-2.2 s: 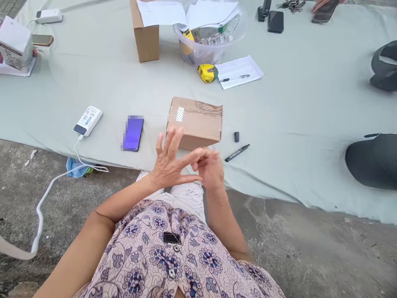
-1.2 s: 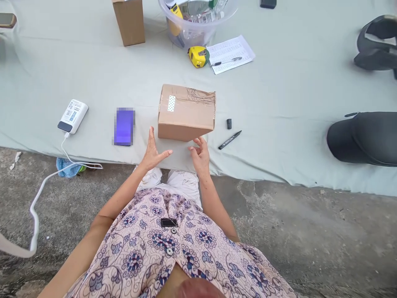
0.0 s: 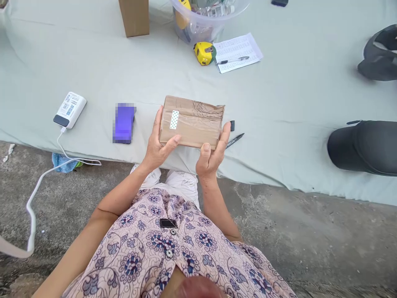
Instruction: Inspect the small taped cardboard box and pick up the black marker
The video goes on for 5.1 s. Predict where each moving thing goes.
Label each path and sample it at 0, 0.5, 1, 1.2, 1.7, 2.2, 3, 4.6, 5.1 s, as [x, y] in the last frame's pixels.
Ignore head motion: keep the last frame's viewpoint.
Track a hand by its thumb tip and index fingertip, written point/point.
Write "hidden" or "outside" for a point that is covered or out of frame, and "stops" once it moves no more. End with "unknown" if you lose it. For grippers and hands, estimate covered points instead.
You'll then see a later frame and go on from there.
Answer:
small taped cardboard box: [192, 123] [189, 143] [187, 145] [195, 121] [190, 116] [191, 117] [187, 118] [189, 123] [190, 140]
left hand: [179, 136]/[163, 105] [175, 167]/[158, 135] [184, 155]/[166, 129] [192, 151]/[169, 129] [183, 147]/[172, 134] [170, 143]/[172, 135] [144, 138]/[144, 130] unknown
right hand: [207, 146]/[229, 122] [202, 165]/[229, 142] [202, 154]/[207, 143] [197, 154]/[205, 143] [190, 144]/[197, 146] [202, 147]/[206, 136] [216, 152]/[210, 146] [199, 134]/[212, 117] [208, 157]/[217, 136]

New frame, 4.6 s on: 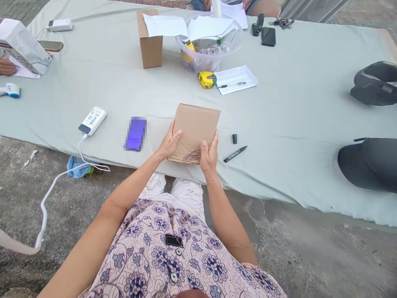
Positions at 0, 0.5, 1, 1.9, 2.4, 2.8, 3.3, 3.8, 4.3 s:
small taped cardboard box: [194, 133] [195, 147] [201, 124] [205, 120] [203, 119] [202, 119] [203, 124] [207, 124] [202, 121]
right hand: [203, 141]/[215, 128] [211, 161]/[220, 144] [217, 137]/[223, 125] [216, 136]/[223, 120] [227, 139]/[227, 120] [227, 131]/[223, 116] [240, 122]/[241, 114] [200, 145]/[229, 125] [208, 143]/[223, 121]

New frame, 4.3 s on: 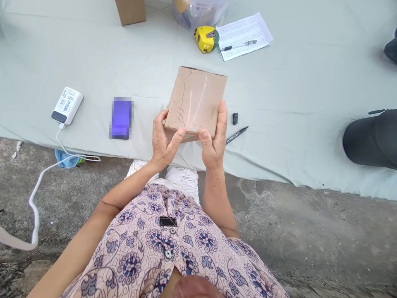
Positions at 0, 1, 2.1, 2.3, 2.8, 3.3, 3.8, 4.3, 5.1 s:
small taped cardboard box: [195, 103] [187, 104] [177, 107] [181, 106] [188, 108] [189, 109] [189, 110] [189, 106] [173, 114]
left hand: [183, 132]/[171, 110] [189, 153]/[169, 128] [178, 127]/[146, 95] [179, 127]/[158, 99] [159, 126]/[156, 103] [164, 133]/[155, 110] [163, 137]/[157, 120] [161, 140]/[160, 130] [183, 153]/[185, 151]
right hand: [201, 133]/[222, 102] [211, 123]/[236, 102] [197, 128]/[200, 105] [203, 129]/[206, 105] [200, 127]/[215, 102] [221, 128]/[219, 106] [200, 136]/[203, 119] [193, 141]/[192, 136] [196, 133]/[206, 118]

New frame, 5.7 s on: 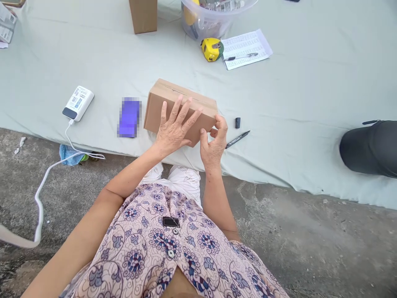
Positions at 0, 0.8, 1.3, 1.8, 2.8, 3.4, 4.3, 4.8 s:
small taped cardboard box: [181, 113] [185, 112] [192, 104] [189, 96] [194, 114] [194, 124] stops
black marker: [238, 138] [238, 138] [238, 138] [238, 138] [238, 138] [238, 138] [238, 142] [252, 144]
left hand: [197, 136]/[203, 108] [199, 138]/[195, 108] [184, 143]/[159, 102] [187, 132]/[165, 103] [179, 130]/[168, 95] [183, 129]/[175, 102] [182, 146]/[170, 116] [182, 146]/[170, 116]
right hand: [203, 130]/[213, 114] [198, 140]/[204, 133] [193, 132]/[203, 114] [184, 128]/[186, 112] [198, 136]/[209, 113] [212, 122]/[213, 105] [238, 150]/[233, 140] [244, 143]/[249, 139]

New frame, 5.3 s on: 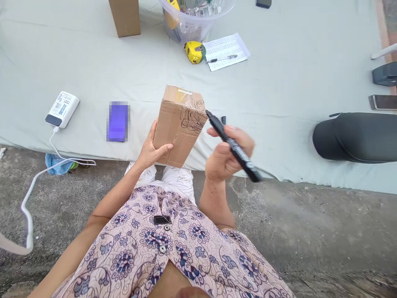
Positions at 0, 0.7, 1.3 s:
small taped cardboard box: [180, 126] [180, 117] [180, 109]
black marker: [233, 146] [212, 145] [232, 137]
right hand: [203, 136]/[206, 123] [206, 144]/[209, 131] [228, 142]/[232, 131]

